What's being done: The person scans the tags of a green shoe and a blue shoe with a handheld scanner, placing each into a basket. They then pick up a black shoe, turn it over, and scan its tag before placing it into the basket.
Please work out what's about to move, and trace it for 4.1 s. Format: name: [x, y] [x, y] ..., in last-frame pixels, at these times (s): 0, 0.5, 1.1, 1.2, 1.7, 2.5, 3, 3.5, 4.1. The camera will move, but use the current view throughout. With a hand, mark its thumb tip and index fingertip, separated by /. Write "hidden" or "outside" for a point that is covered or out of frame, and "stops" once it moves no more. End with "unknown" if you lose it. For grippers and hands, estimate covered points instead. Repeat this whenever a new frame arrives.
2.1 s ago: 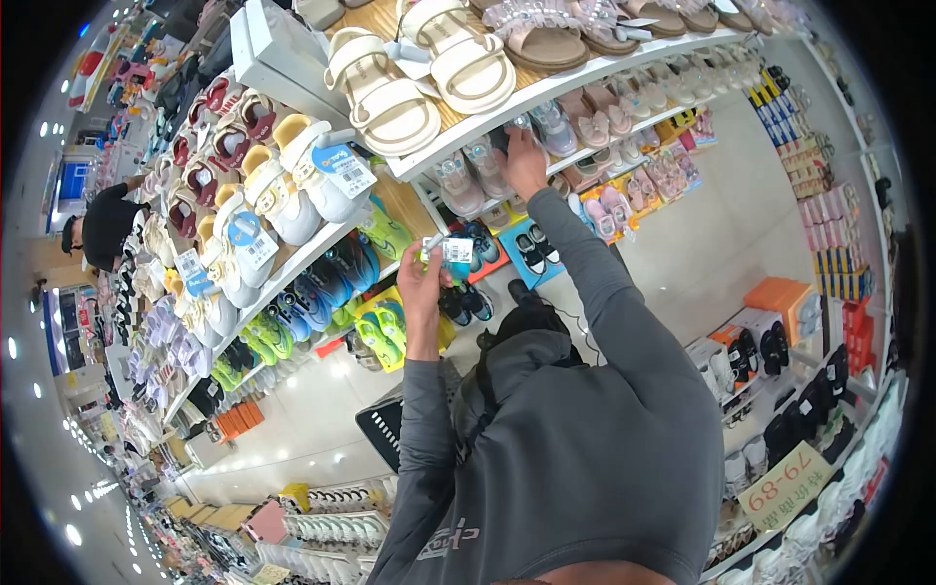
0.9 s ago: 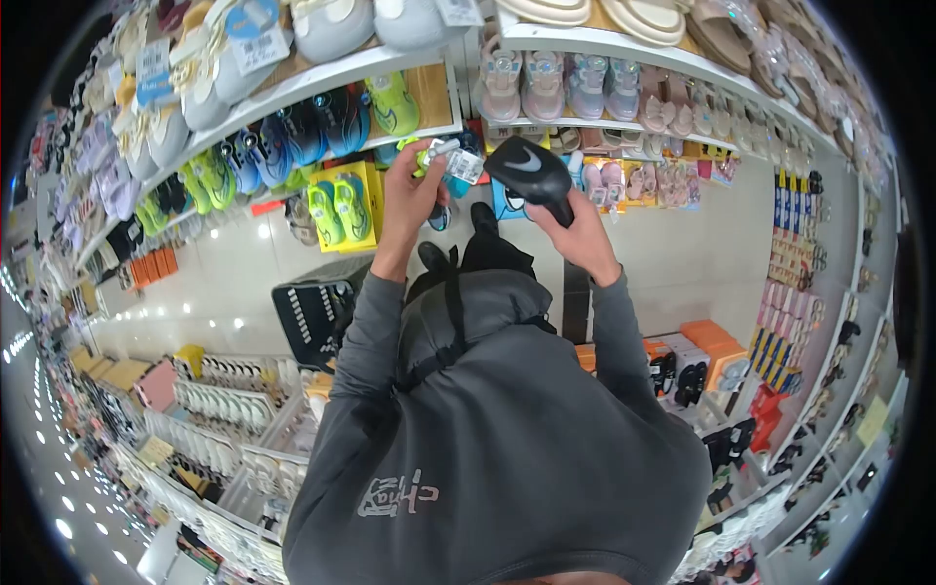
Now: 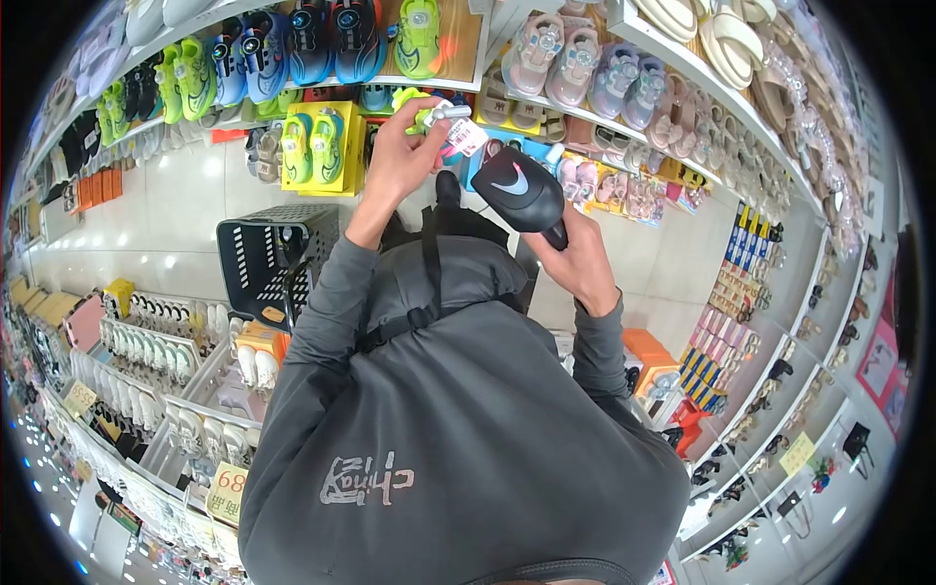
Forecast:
neon green and turquoise sneaker: [423, 111] [419, 114] [416, 115] [416, 116] [421, 120] [428, 131] [432, 128] [432, 132] [439, 145]
black handheld barcode scanner: [521, 193] [516, 194] [511, 192] [510, 192] [510, 193] [514, 191] [518, 186] [523, 180] [547, 164]
left hand: [447, 124]/[441, 106] [447, 130]/[443, 111] [448, 135]/[445, 117] [449, 138]/[445, 119] [452, 142]/[449, 124] [444, 135]/[438, 118] stops
right hand: [524, 230]/[538, 205] [519, 231]/[534, 209] [516, 229]/[531, 209] [515, 232]/[532, 211] [514, 231]/[529, 211] [516, 227]/[530, 205] [521, 223]/[535, 202] [519, 219]/[534, 195] [540, 201]/[561, 177]

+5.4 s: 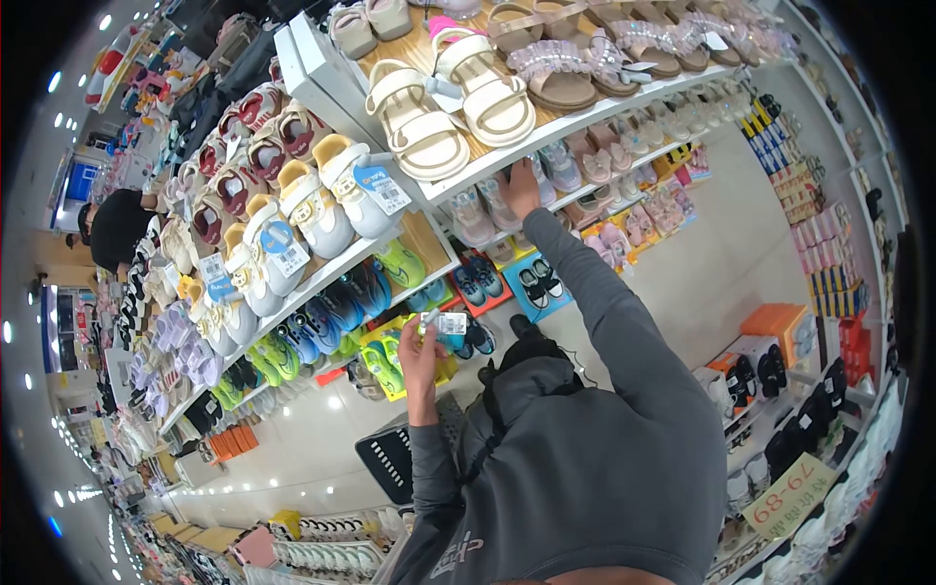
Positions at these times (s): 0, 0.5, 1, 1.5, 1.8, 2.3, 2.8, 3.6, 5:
left hand: [431, 326]/[423, 316] [435, 327]/[427, 317] [437, 330]/[430, 318] [441, 327]/[434, 314] [437, 336]/[431, 320] [414, 352]/[407, 322] [404, 359]/[395, 336] [416, 357]/[404, 339] [412, 348]/[403, 339]
right hand: [500, 174]/[512, 156] [508, 180]/[522, 158] [513, 189]/[528, 167] [473, 296]/[470, 297] [473, 298]/[460, 314] [474, 295]/[455, 313] [476, 291]/[468, 287] [471, 291]/[458, 288] [462, 340]/[450, 333]

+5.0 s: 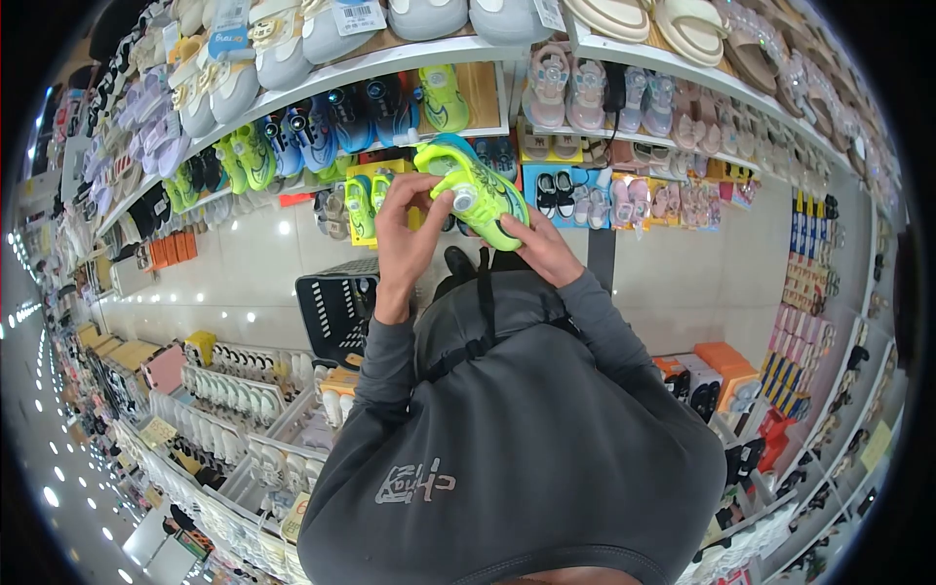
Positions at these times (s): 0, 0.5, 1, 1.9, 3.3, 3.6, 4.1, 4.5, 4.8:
neon green and turquoise sneaker: [475, 192] [482, 186] [482, 191] [491, 91] stops
black handheld barcode scanner: [614, 86] [614, 86] [614, 86] [614, 86] [614, 86] [614, 86] [618, 89] [629, 91] [641, 103]
left hand: [448, 199]/[440, 184] [458, 198]/[450, 191] [458, 187]/[453, 183] [489, 76]/[483, 56] [482, 172]/[477, 152] [449, 244]/[450, 230] [456, 270]/[456, 255] [447, 286]/[445, 272] [429, 287]/[426, 276]
right hand: [505, 217]/[488, 201] [509, 218]/[500, 201] [502, 230]/[498, 198] [492, 122]/[500, 111] [483, 127]/[523, 113] [570, 122]/[582, 112] [608, 90]/[634, 84] [620, 86]/[641, 80] [630, 108]/[647, 102]

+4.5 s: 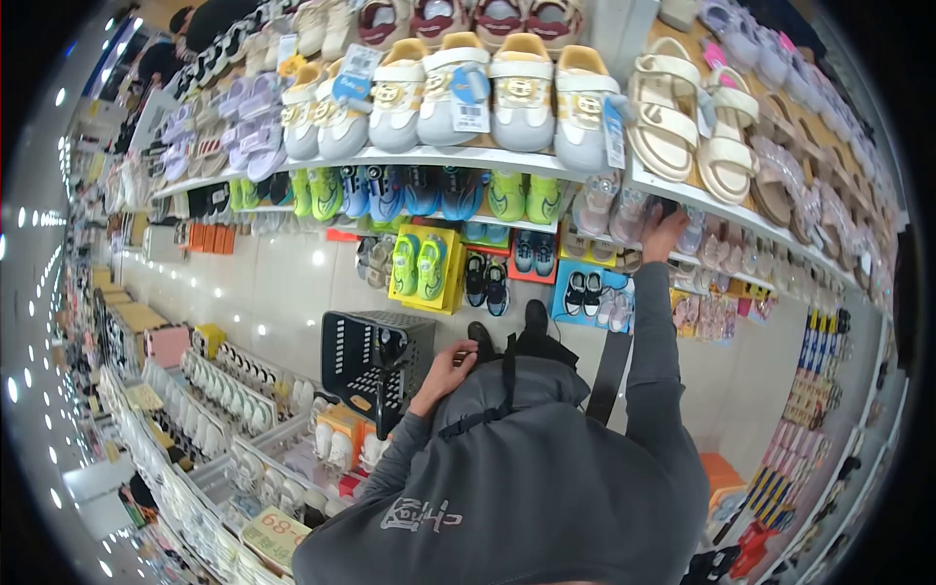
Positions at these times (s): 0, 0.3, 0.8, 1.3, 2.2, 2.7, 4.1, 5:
black handheld barcode scanner: [667, 211] [674, 223] [616, 253] [536, 321] [441, 370] [410, 366] [354, 267] [295, 279]
black wheeled shopping basket: [374, 360] [374, 360] [360, 347] [353, 361] [295, 373] [281, 358] [268, 317] [244, 315]
left hand: [473, 357]/[474, 344] [456, 355]/[456, 344] [394, 386]/[366, 374] [387, 403]/[381, 405] [329, 394]/[326, 393] [304, 381]/[302, 383] [267, 354]/[266, 363] [254, 348]/[255, 355]
right hand: [660, 206]/[679, 202] [664, 228]/[680, 223] [603, 273]/[606, 274] [537, 341]/[550, 328] [443, 390]/[459, 378] [413, 384]/[428, 372] [351, 287]/[366, 280] [293, 296]/[308, 295]

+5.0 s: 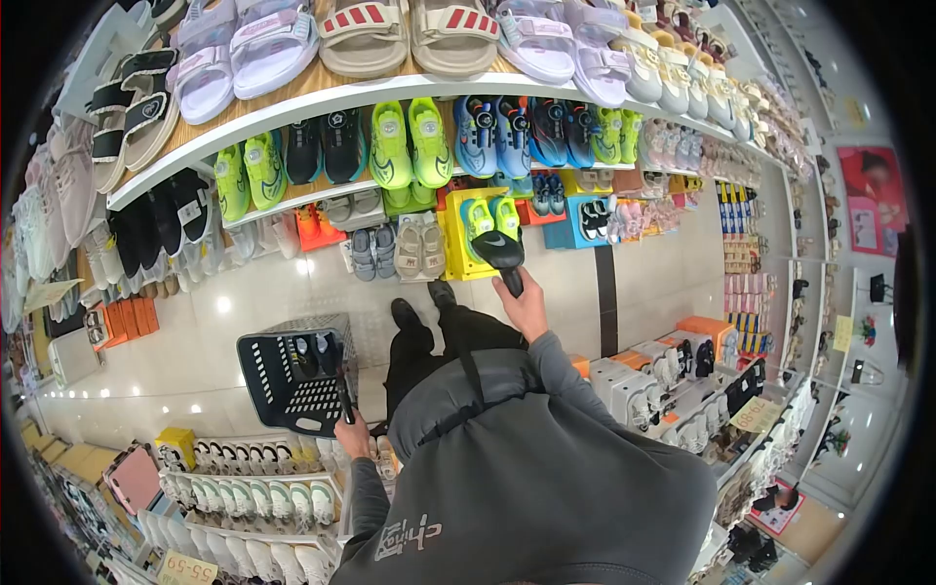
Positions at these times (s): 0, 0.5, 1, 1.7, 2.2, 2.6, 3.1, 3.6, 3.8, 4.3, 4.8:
black handheld barcode scanner: [500, 254] [513, 230] [517, 222] [581, 127] [566, 109] [560, 108] [568, 112] stops
left hand: [354, 408]/[353, 418] [349, 403]/[343, 407] [349, 390]/[339, 392] [364, 368]/[338, 359] [386, 360]/[364, 348] [395, 362]/[375, 350] [397, 357]/[381, 345] [393, 370]/[378, 359] [394, 375]/[380, 365] [400, 374]/[393, 365] [419, 356]/[414, 351]
right hand: [496, 280]/[507, 272] [516, 257]/[525, 248] [524, 245]/[532, 236] [587, 146]/[596, 141] [574, 107]/[588, 101] [567, 109]/[582, 101] [570, 126]/[589, 112] [570, 140]/[596, 128] [567, 169]/[598, 158] [506, 292]/[509, 280] [510, 273]/[512, 261]

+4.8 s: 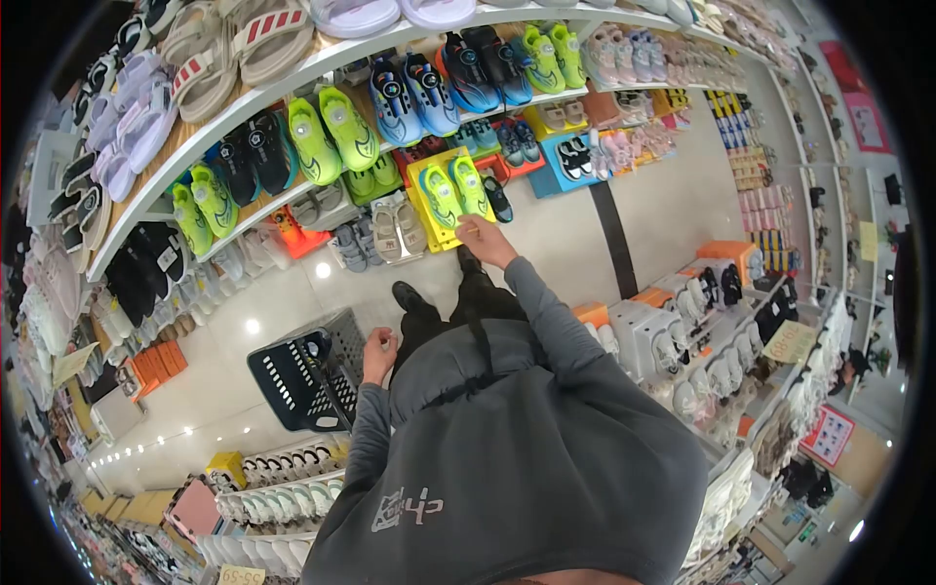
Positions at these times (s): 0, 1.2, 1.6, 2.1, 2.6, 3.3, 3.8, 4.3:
light blue sneaker with dial: [431, 95] [446, 94] [464, 102] [459, 160] [436, 198] [441, 213] [444, 195] [447, 202]
left hand: [395, 336]/[390, 331] [444, 71]/[427, 64] [462, 78]/[446, 76] [454, 167]/[422, 147] [440, 203]/[425, 197] [409, 217]/[422, 210] [416, 231]/[397, 200] [420, 242]/[389, 199]
right hand: [458, 233]/[461, 220] [462, 111]/[456, 116] [486, 116]/[469, 117] [476, 194]/[472, 170] [474, 199]/[460, 191] [488, 185]/[467, 179] [505, 190]/[488, 168] [518, 175]/[484, 174]

